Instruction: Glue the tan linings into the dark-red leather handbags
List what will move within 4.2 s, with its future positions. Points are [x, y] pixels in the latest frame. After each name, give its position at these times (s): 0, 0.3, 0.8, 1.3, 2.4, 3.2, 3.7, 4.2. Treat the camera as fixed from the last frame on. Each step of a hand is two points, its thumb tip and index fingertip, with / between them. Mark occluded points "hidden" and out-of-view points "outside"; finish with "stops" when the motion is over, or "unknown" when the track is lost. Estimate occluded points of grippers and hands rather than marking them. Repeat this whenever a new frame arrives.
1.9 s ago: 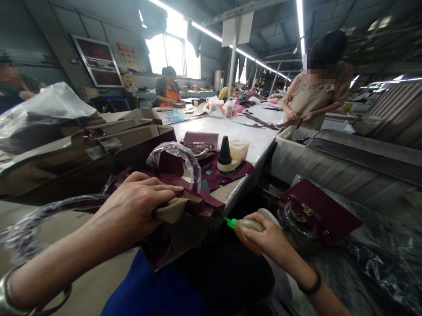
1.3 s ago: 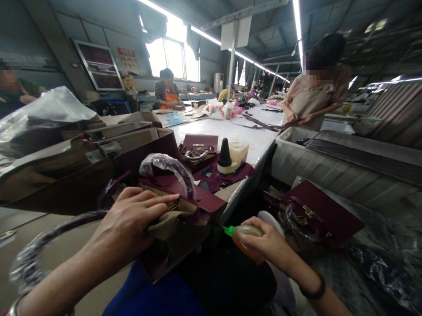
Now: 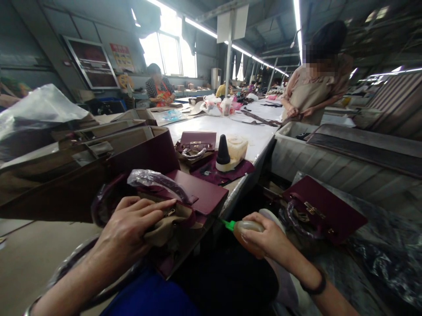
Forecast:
glue bottle with green nozzle: [248, 235] [248, 234] [246, 238] [244, 253] [239, 272] [240, 273] [243, 259] hidden
left hand: [168, 225]/[173, 217] [168, 226]/[174, 217] [169, 225]/[168, 226] [165, 224]/[170, 224] [168, 222]/[173, 219] [171, 219]/[173, 217] stops
right hand: [245, 233]/[243, 227] [244, 231]/[242, 226] [244, 234]/[241, 228] [241, 244]/[238, 239] [235, 269]/[228, 258] [233, 274]/[227, 264] [237, 259]/[233, 249] unknown

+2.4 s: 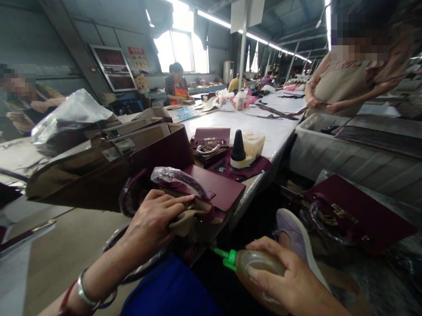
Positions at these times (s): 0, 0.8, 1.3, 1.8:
glue bottle with green nozzle: [258, 272] [260, 273] [262, 259] hidden
right hand: [254, 269]/[246, 257] [252, 274]/[245, 262] [256, 258]/[251, 248] unknown

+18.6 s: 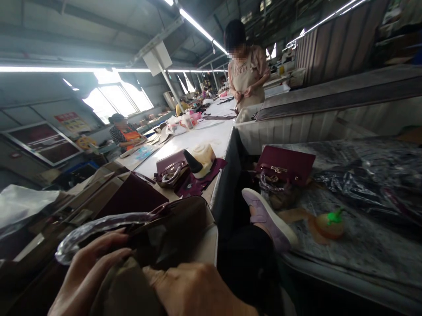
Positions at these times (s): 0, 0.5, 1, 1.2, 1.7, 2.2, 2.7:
dark-red handbag with tan lining: [158, 250] [156, 256] [153, 271] [151, 266] [133, 238] [159, 268] [171, 264]
right hand: [145, 307]/[133, 280] [124, 312]/[111, 270] [188, 256]/[179, 236] [180, 250]/[174, 224] [160, 212]/[160, 214] [190, 199]/[190, 210] [195, 233]/[196, 221]

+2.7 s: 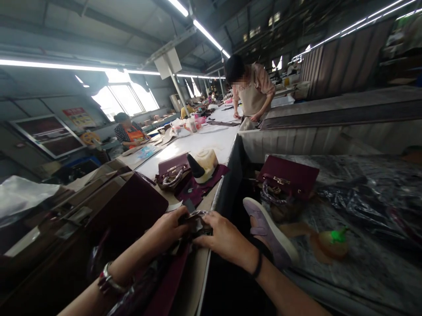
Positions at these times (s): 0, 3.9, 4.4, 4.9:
dark-red handbag with tan lining: [168, 272] outside outside [149, 247]
glue bottle with green nozzle: [334, 244] hidden hidden [269, 220]
left hand: [195, 225]/[188, 224] [184, 259]/[185, 263] [133, 222]/[130, 232] [163, 184]/[169, 188]

